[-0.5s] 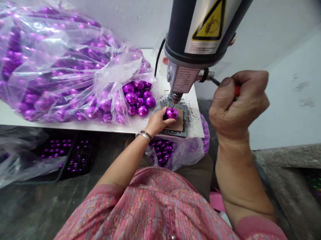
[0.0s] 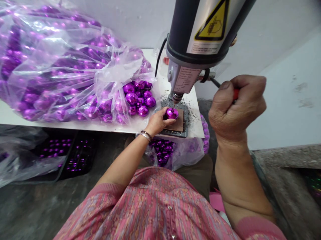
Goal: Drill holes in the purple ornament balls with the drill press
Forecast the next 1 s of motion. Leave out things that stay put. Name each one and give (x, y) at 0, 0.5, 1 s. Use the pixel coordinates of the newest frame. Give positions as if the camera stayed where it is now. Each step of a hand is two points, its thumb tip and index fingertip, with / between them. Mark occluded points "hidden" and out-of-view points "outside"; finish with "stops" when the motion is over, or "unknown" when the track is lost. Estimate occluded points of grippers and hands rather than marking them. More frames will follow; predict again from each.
drill press lever with red knob: (233, 93) (232, 94) (226, 101)
right hand: (226, 89)/(225, 85) (226, 89)/(225, 86) (219, 95)/(221, 92)

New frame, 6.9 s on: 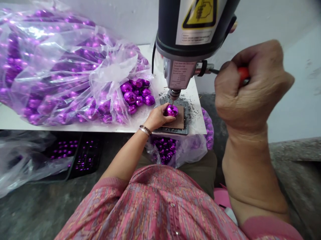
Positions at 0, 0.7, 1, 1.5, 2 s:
drill press lever with red knob: (241, 75) (230, 91) (227, 94) (222, 99) (214, 104)
right hand: (235, 65)/(226, 65) (219, 85)/(222, 81) (217, 90)/(219, 85) (215, 95)/(216, 92) (209, 103)/(209, 101)

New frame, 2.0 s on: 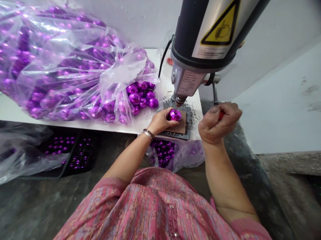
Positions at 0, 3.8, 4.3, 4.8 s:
drill press lever with red knob: (219, 113) hidden hidden (251, 65)
purple ornament ball: (153, 103) (169, 114) (174, 116) (174, 116)
left hand: (177, 123)/(175, 113) (173, 118)/(168, 109) (176, 123)/(175, 110) (176, 123)/(175, 110)

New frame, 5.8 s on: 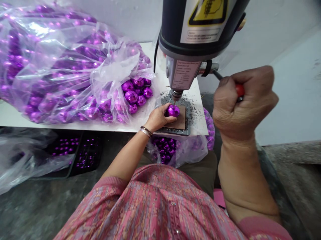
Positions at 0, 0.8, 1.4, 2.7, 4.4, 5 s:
drill press lever with red knob: (237, 90) (227, 100) (246, 70) (255, 33) hidden (266, 56)
purple ornament ball: (131, 97) (131, 97) (131, 97) (132, 96) (170, 110) (172, 111)
left hand: (174, 118)/(173, 105) (176, 118)/(174, 107) (176, 118)/(174, 108) (135, 104)/(132, 89) (173, 116)/(170, 105) (176, 118)/(175, 112)
right hand: (229, 85)/(223, 85) (220, 95)/(217, 94) (262, 49)/(241, 70) outside/(238, 23) unknown

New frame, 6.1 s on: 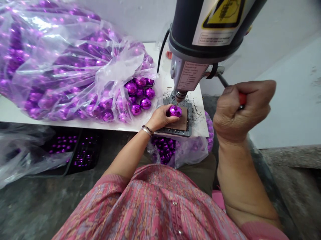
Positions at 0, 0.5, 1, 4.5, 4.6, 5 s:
drill press lever with red knob: (240, 99) (233, 103) (224, 108) hidden (259, 40) (266, 69)
purple ornament ball: (145, 103) (145, 103) (145, 103) (175, 112) stops
right hand: (233, 92)/(227, 94) (228, 99)/(223, 97) (223, 103)/(219, 103) unknown

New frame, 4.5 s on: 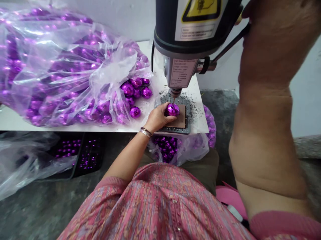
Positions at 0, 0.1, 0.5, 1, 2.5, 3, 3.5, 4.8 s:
drill press lever with red knob: hidden (251, 30) (257, 61) (240, 83) (229, 79) (243, 39) outside outside
purple ornament ball: (173, 110) (172, 110) (173, 110) (173, 111) (173, 111) (170, 124) hidden hidden
left hand: (175, 117)/(173, 106) (175, 117)/(173, 106) (175, 117)/(173, 106) (174, 117)/(172, 105) (175, 118)/(172, 107) (172, 133)/(170, 115) (171, 151)/(178, 135) (173, 154)/(178, 144)

